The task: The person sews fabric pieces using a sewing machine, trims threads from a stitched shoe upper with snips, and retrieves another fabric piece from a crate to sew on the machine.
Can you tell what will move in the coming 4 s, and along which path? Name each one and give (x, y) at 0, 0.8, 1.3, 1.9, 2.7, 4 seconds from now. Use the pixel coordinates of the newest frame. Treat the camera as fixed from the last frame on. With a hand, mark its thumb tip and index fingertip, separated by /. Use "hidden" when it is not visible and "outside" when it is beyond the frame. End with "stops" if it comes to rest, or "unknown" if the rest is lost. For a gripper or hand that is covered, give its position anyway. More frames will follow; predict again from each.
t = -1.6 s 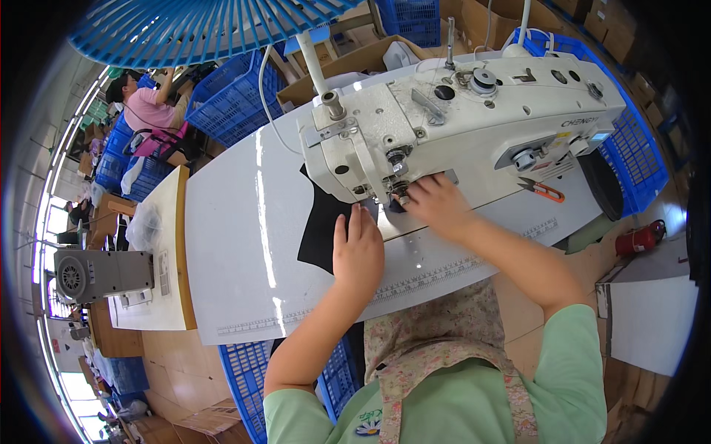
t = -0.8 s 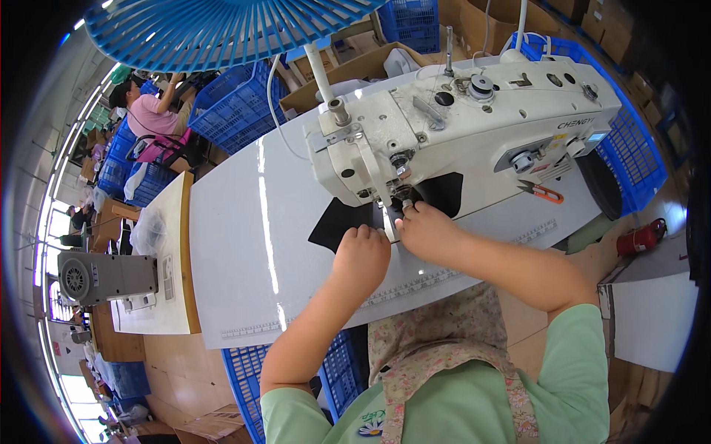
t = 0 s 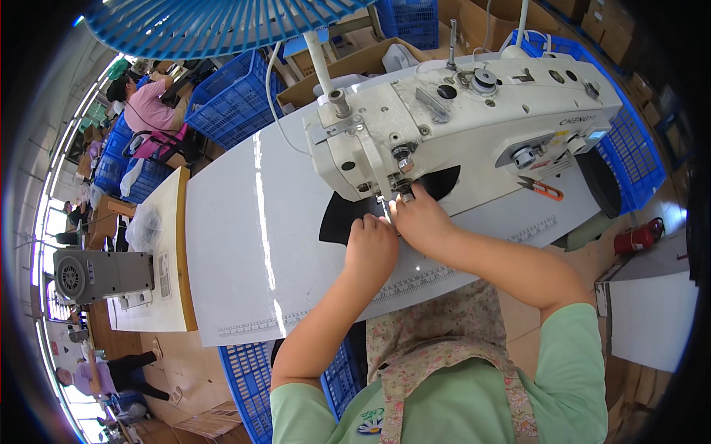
grey and black fabric shoe upper: (370, 210) (377, 211) (383, 210) (377, 208) (396, 200) (391, 196)
orange thread snips: (542, 189) (542, 189) (542, 189) (542, 189) (536, 186) (433, 209)
left hand: (383, 239)/(380, 229) (384, 241)/(384, 232) (382, 238)/(385, 229) (383, 231)/(385, 226) (410, 219)/(401, 204) (399, 213)/(394, 212)
right hand: (401, 219)/(403, 210) (410, 227)/(410, 218) (413, 231)/(412, 224) (408, 226)/(407, 216) (541, 200)/(539, 182) (436, 221)/(429, 203)

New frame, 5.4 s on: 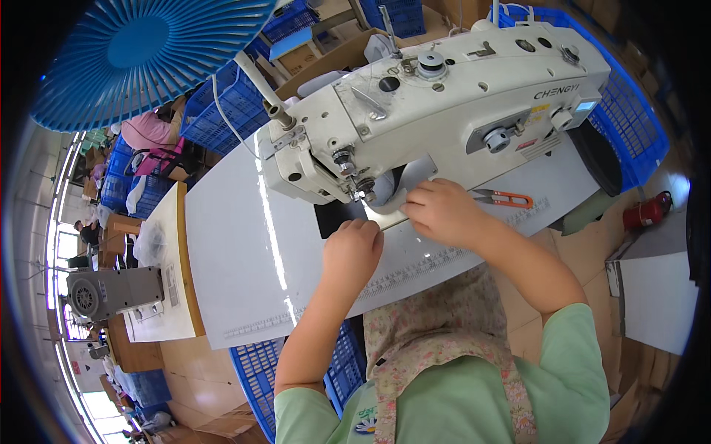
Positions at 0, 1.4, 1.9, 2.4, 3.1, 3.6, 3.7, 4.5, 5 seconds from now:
grey and black fabric shoe upper: (367, 211) (366, 202) (365, 200) (327, 211) (364, 202) (366, 205) (365, 205) (360, 201) (342, 208)
left hand: (376, 240)/(374, 239) (356, 223)/(363, 211) (358, 222)/(370, 205) (359, 221)/(362, 208) (358, 217)/(361, 213) (359, 221)/(361, 211) (359, 223)/(361, 212) (350, 218)/(354, 206) (335, 202)/(335, 194)
right hand: (420, 220)/(412, 212) (393, 211)/(394, 208) (406, 188)/(403, 182) (401, 202)/(399, 199) (395, 214)/(395, 211) (385, 223)/(385, 217) (383, 223)/(384, 218) (375, 222)/(375, 217) (379, 217)/(377, 210)

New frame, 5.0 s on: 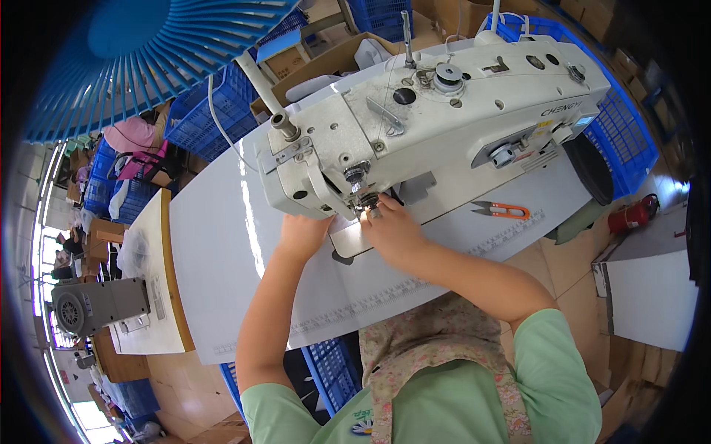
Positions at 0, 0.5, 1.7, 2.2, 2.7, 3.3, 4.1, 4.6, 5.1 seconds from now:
grey and black fabric shoe upper: (338, 220) (346, 221) (350, 216) (346, 216) (348, 219) (359, 218) (355, 221) stops
left hand: (330, 213)/(330, 204) (336, 228)/(337, 221) (355, 237)/(353, 236) (351, 234)/(351, 227) (353, 244)/(355, 237) (358, 236)/(355, 233) (352, 238)/(355, 223) (353, 237)/(355, 221) (349, 234)/(348, 222)
right hand: (376, 229)/(374, 222) (385, 219)/(387, 219) (378, 225)/(382, 224) (380, 221)/(380, 219) (387, 229)/(389, 226) (383, 231)/(381, 225) (382, 225)/(385, 222) stops

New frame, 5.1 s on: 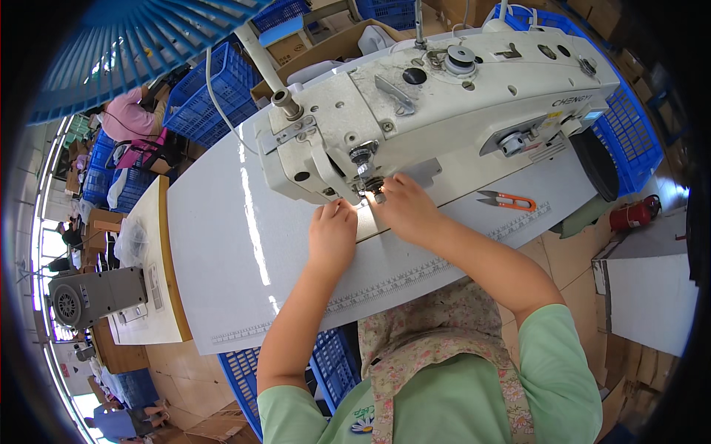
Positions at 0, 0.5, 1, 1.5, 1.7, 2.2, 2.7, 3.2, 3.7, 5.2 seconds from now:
grey and black fabric shoe upper: (353, 205) (352, 203) (354, 204) (355, 207) (355, 206) (356, 208) (348, 204) (280, 192) (278, 204) (275, 212)
orange thread snips: (508, 201) (508, 201) (508, 201) (508, 201) (508, 201) (508, 201) (508, 201) (501, 195) (451, 196) (330, 217)
left hand: (349, 221)/(349, 210) (345, 216)/(349, 203) (345, 217)/(347, 210) (348, 219)/(347, 214) (348, 218)/(347, 214) (348, 217)/(349, 211) (337, 204)/(337, 193) (323, 220)/(320, 211) (307, 242)/(303, 234) (307, 241)/(302, 239)
right hand: (386, 210)/(389, 211) (386, 206)/(387, 207) (386, 207)/(387, 207) (385, 209)/(386, 210) (384, 209)/(385, 210) (384, 210)/(382, 209) (406, 211)/(399, 199) (506, 211)/(503, 188) (458, 212)/(449, 195) (347, 226)/(336, 207)

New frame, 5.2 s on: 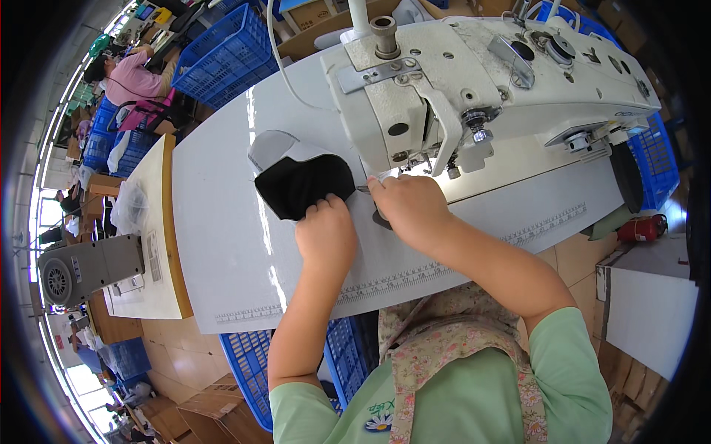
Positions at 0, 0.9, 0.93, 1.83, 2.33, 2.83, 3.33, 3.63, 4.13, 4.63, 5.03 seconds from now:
grey and black fabric shoe upper: (302, 178) (303, 178) (304, 178) (308, 287) (343, 315) (352, 305) (345, 295) (336, 293) (306, 279) (322, 277) (325, 300)
orange thread snips: (370, 189) (368, 190) (368, 190) (406, 226) (441, 239) (459, 238) (467, 235) (460, 237) (422, 320) (360, 361) (350, 356)
left hand: (336, 213)/(332, 211) (337, 215)/(331, 210) (337, 216)/(331, 208) (232, 320)/(243, 293) (276, 368)/(293, 298) (261, 350)/(271, 302) (250, 349)/(266, 299) (277, 331)/(288, 290) (259, 317)/(276, 282) (271, 313)/(289, 281) (275, 329)/(293, 295)
right hand: (387, 200)/(376, 178) (380, 196)/(382, 191) (379, 195)/(384, 194) (388, 235)/(378, 208) (415, 254)/(415, 241) (430, 247)/(427, 243) (440, 238)/(438, 230) (435, 248)/(425, 228) (395, 334)/(393, 319) (364, 362)/(335, 362) (357, 357)/(345, 354)

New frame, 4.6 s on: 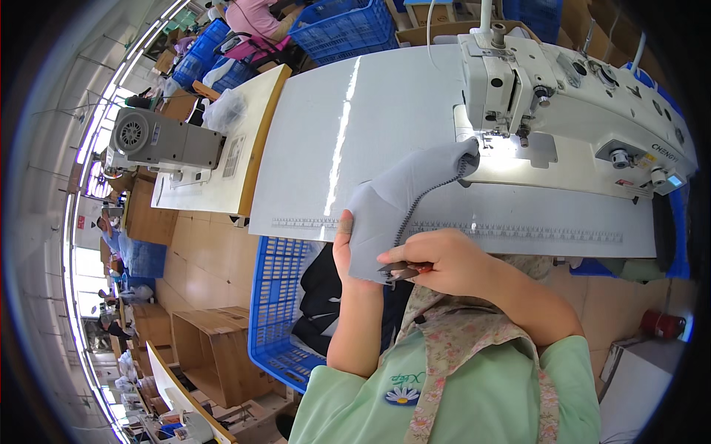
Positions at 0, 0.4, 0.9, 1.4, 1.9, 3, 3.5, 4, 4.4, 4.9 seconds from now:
orange thread snips: (409, 269) (402, 262) (407, 248) (431, 245) (405, 270) (430, 247) (414, 258) (426, 244) (430, 277) (417, 275)
right hand: (411, 274)/(388, 260) (407, 268)/(399, 258) (410, 256)/(405, 240) (425, 251)/(415, 229) (411, 276)/(404, 264) (424, 257)/(420, 241) (405, 273)/(406, 257) (421, 252)/(419, 236) (419, 282)/(411, 266) (420, 276)/(417, 265)

